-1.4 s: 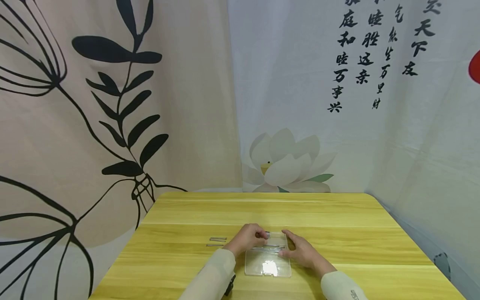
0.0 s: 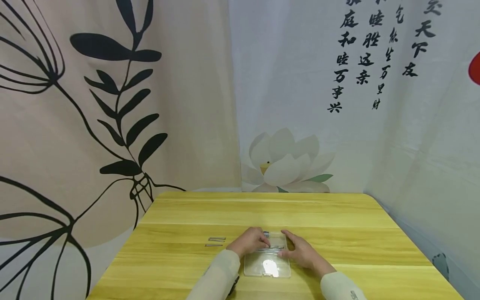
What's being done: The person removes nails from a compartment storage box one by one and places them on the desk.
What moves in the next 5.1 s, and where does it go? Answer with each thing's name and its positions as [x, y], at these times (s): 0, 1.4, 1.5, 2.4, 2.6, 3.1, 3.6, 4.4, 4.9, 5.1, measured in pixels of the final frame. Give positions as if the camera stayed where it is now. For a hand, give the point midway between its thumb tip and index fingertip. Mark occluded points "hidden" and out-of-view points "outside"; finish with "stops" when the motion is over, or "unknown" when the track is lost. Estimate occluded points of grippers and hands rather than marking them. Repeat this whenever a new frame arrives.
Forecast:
thin silver nail: hidden hidden hidden [268, 235] [264, 231] [250, 227] [228, 228] [214, 238] stops
left hand: [265, 247] [263, 248] [263, 248] [261, 238] [258, 235] [242, 228] [222, 229] [209, 238] stops

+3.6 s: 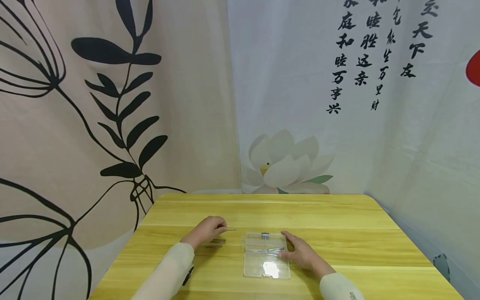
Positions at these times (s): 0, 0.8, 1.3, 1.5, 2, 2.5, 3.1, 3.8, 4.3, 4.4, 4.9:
thin silver nail: [228, 229] [214, 240] stops
left hand: [222, 230] [209, 239] [209, 242] [209, 241] [219, 234] [235, 231] [257, 232] [267, 241] stops

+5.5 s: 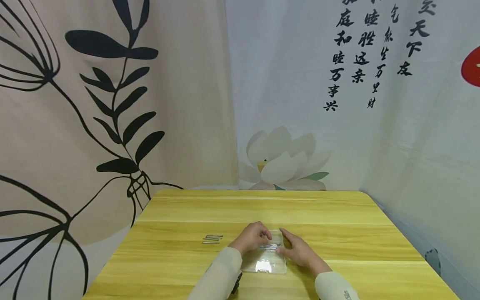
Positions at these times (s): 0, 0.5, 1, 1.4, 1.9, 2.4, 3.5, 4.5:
thin silver nail: hidden hidden hidden hidden hidden hidden [266, 229] [234, 225]
left hand: [265, 242] [267, 243] [268, 244] [268, 245] [267, 245] [266, 245] [259, 231] [228, 226]

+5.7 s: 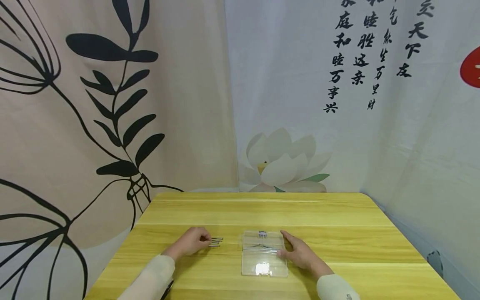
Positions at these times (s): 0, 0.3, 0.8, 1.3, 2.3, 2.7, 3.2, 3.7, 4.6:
left hand: [207, 243] [207, 246] [208, 247] [216, 240] [254, 237] [258, 240] [261, 245] stops

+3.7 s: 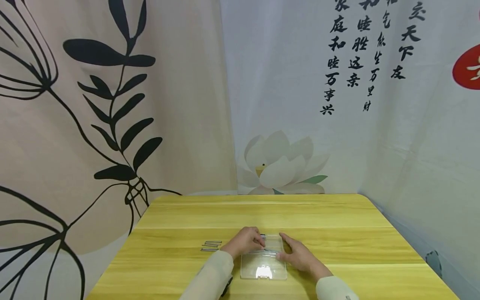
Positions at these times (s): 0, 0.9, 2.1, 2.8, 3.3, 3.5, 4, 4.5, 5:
thin silver nail: hidden hidden [259, 235] [244, 231] [230, 231] [225, 232] [215, 237] [210, 242] [211, 243]
left hand: [260, 248] [259, 250] [253, 237] [237, 232] [223, 231] [219, 232] [208, 237] [204, 243] [205, 246]

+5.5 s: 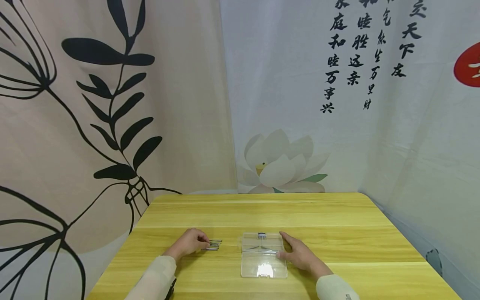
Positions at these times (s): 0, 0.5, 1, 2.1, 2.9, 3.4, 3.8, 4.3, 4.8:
left hand: [206, 245] [206, 241] [226, 233] [259, 243] [260, 246] [260, 249] stops

